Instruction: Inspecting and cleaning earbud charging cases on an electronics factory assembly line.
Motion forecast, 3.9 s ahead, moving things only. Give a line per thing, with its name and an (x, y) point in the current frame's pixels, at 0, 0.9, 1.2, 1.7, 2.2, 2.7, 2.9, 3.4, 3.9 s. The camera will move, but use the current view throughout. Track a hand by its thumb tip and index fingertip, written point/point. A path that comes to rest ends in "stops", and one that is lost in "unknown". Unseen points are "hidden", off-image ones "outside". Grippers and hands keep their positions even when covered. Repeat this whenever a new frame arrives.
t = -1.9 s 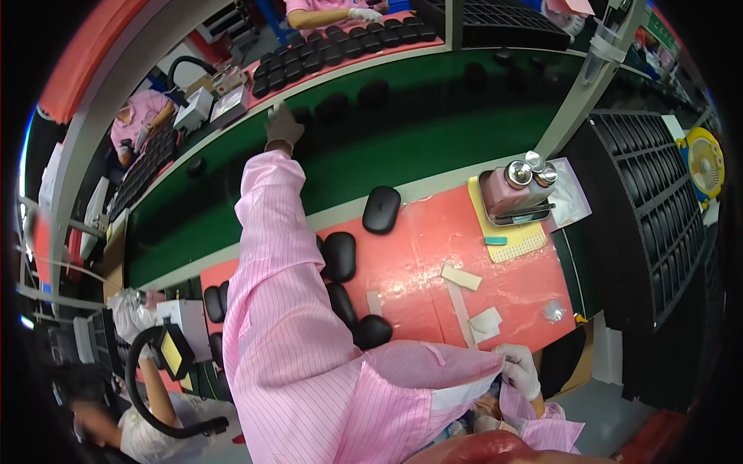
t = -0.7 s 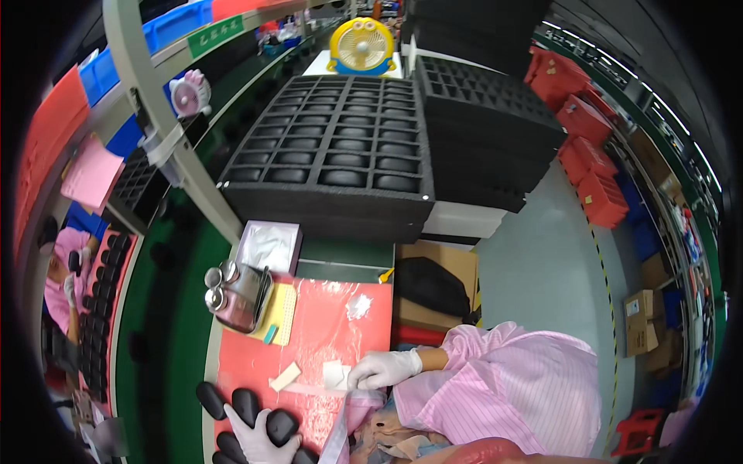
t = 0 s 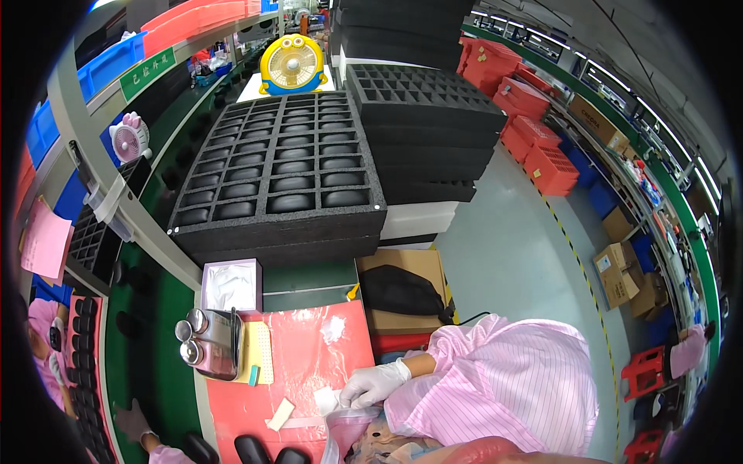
black earbud charging case: (293, 457) (342, 441) (378, 427) (357, 416) (370, 417) outside outside outside outside
small white cleaning cloth: (326, 400) (326, 400) (326, 400) (326, 400) (326, 400) (318, 414) (311, 411) (306, 403) (307, 404)
left hand: (136, 418)/(117, 416) (353, 457)/(328, 438) (400, 420)/(365, 421) (390, 429)/(359, 428) (372, 445)/(355, 423) outside outside outside outside
right hand: (354, 413)/(347, 416) (389, 435)/(351, 422) (404, 404)/(368, 412) (400, 416)/(376, 414) (327, 324)/(323, 323) (327, 405)/(314, 409) (317, 401)/(307, 407) (311, 395)/(301, 399) (311, 393)/(300, 400)

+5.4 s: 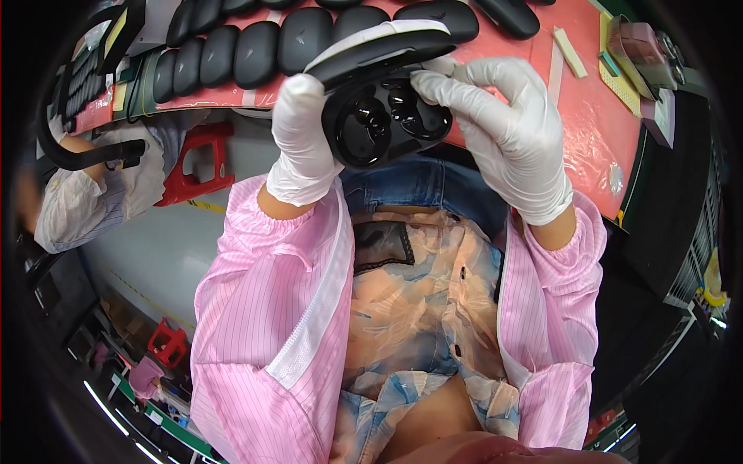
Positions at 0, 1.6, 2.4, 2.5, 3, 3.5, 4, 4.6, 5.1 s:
black earbud charging case: (383, 102) (452, 129) (477, 147) (478, 153) (479, 131) (490, 138) (513, 122) (501, 137) (490, 129)
small white cleaning cloth: (427, 77) (542, 107) (519, 117) (481, 120) (573, 114) (542, 118) (503, 135) (544, 128) (479, 185)
left hand: (280, 81)/(384, 33) (392, 25)/(484, 78) (437, 60)/(495, 108) (449, 57)/(496, 106) (454, 72)/(489, 95) (472, 98)/(505, 122) (484, 139)/(507, 68) (483, 146)/(512, 64) (452, 54)/(488, 86)
right hand: (478, 98)/(452, 84) (543, 128)/(534, 105) (525, 141)/(503, 119) (505, 136)/(485, 117) (567, 126)/(561, 106) (527, 131)/(526, 102) (507, 154)/(504, 125) (520, 148)/(518, 118) (503, 185)/(480, 173)

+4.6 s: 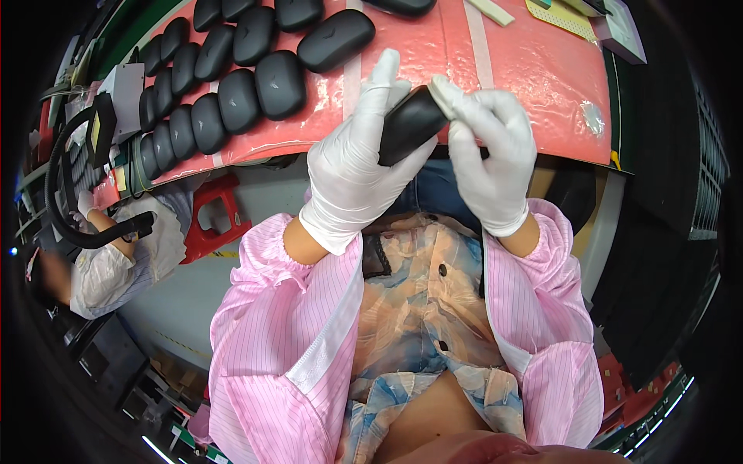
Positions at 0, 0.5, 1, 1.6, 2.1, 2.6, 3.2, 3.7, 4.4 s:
black earbud charging case: (411, 124) (391, 122) (398, 105) (372, 121) (366, 121) (462, 87) (595, 58) stops
black earbud charging case: (402, 5) (402, 5) (402, 5) (402, 5) (402, 5) (402, 5) (475, 54) (465, 116) (462, 118)
small white cleaning cloth: (441, 96) (396, 180) (404, 170) (382, 185) (388, 178) (476, 60) (539, 28) (578, 67) (613, 115)
left hand: (415, 137)/(387, 50) (333, 70)/(394, 78) (333, 71)/(387, 59) (316, 70)/(431, 61) (301, 71)/(430, 47) (468, 92)/(448, 36) (465, 84)/(482, 19) (459, 160)/(441, 84) (423, 122)/(445, 91)
right hand: (451, 125)/(429, 96) (446, 169)/(407, 166) (426, 170)/(403, 166) (430, 173)/(388, 170) (421, 173)/(390, 173) (463, 118)/(489, 56) (522, 108)/(551, 37) (489, 133)/(465, 81) (607, 118)/(613, 115)

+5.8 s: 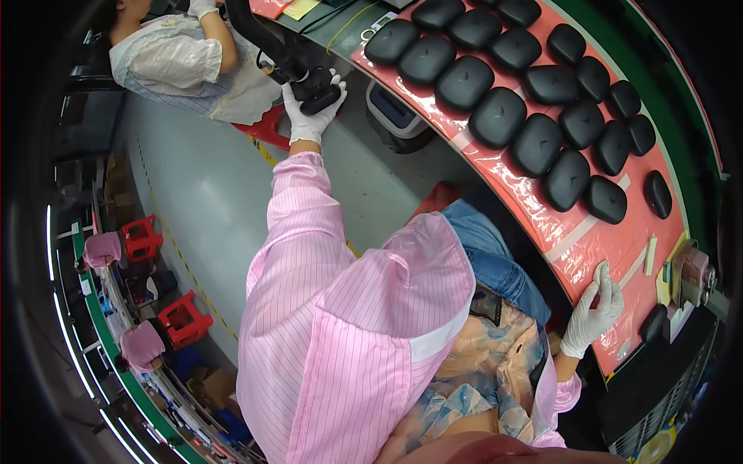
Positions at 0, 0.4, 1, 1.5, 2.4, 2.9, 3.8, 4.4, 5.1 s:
black earbud charging case: (316, 90) (352, 111) (534, 162) (622, 258) (599, 259) (602, 279) (593, 279) (584, 268) (588, 279)
small white cleaning cloth: (601, 270) (612, 285) (707, 260) (604, 259) (582, 273) (578, 280) (612, 266) (609, 265) (617, 280)
left hand: (288, 81)/(323, 72) (317, 91)/(366, 92) (510, 87)/(555, 88) (635, 209)/(643, 209) (603, 199)/(616, 206) (628, 240)/(623, 239) (602, 195)/(625, 248) (596, 202)/(602, 246) (590, 240)/(593, 263)
right hand: (599, 282)/(605, 265) (609, 292)/(614, 278) (711, 273)/(713, 261) (620, 277)/(625, 260) (592, 284)/(598, 276) (592, 286)/(593, 280) (615, 286)/(620, 272) (619, 282)/(614, 269) (601, 296)/(613, 281)

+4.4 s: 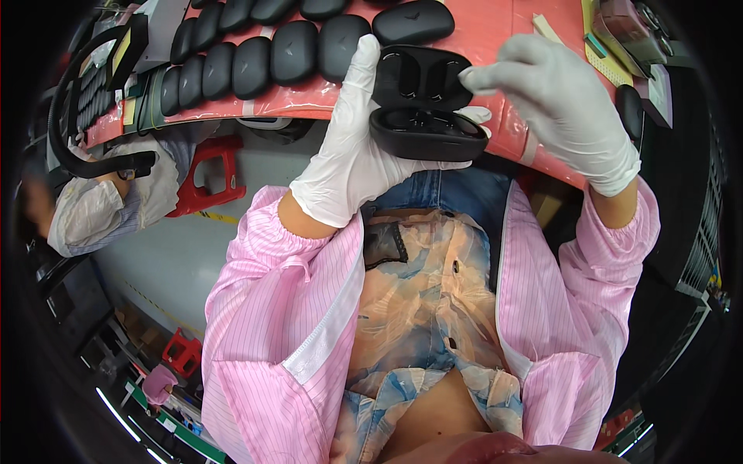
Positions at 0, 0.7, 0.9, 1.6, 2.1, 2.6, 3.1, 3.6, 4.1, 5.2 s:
black earbud charging case: (629, 110) (629, 110) (629, 110) (629, 110) (629, 110) (629, 110) (629, 110) (629, 110) (629, 110) (618, 99)
black earbud charging case: (426, 107) (455, 114) (458, 112) (468, 115) (458, 106) (452, 99) (463, 88) (460, 96) (461, 99) (608, 100)
small white cleaning cloth: (474, 79) (497, 87) (496, 82) (498, 106) (494, 94) (444, 151) (459, 157) (436, 135) (460, 148) (550, 100)
left hand: (366, 36)/(456, 69) (430, 74)/(463, 93) (441, 81)/(479, 102) (481, 131)/(465, 35) (472, 121)/(453, 25) (411, 42)/(466, 62) (413, 41)/(459, 48) (420, 30)/(533, 64) (444, 27)/(539, 64) (523, 96)/(535, 63)
right hand: (512, 88)/(481, 77) (503, 120)/(491, 90) (513, 108)/(506, 77) (490, 126)/(479, 92) (493, 118)/(483, 88) (477, 145)/(454, 129) (462, 155)/(465, 151) (485, 151)/(462, 130) (484, 149)/(474, 135) (610, 119)/(618, 111)

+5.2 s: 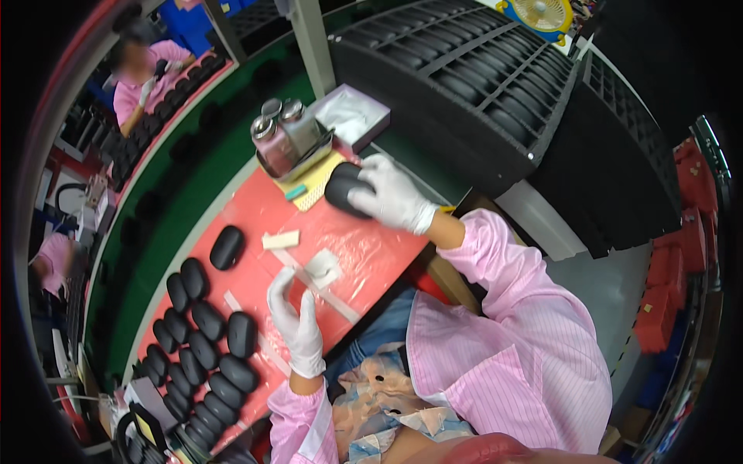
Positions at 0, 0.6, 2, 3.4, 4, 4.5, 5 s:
black earbud charging case: (349, 176) (519, 5) hidden hidden hidden hidden hidden
black earbud charging case: (345, 195) (509, 20) hidden hidden hidden hidden hidden
black earbud charging case: (226, 247) (226, 247) (229, 253) (308, 365) (292, 451) (245, 459) (250, 456)
small white cleaning cloth: (322, 269) (322, 269) (322, 269) (322, 269) (326, 259) (333, 243) (330, 256)
left hand: (310, 293)/(290, 271) (311, 288)/(297, 272) (240, 272)/(219, 251) (271, 366)/(290, 324) outside/(290, 416) (230, 460)/(230, 457) outside/(240, 462)
right hand: (359, 204)/(360, 182) (516, 34)/(520, 20) (396, 204)/(355, 174) (405, 212)/(398, 204) (330, 263)/(320, 257) (344, 248)/(327, 243) (341, 259)/(326, 256)

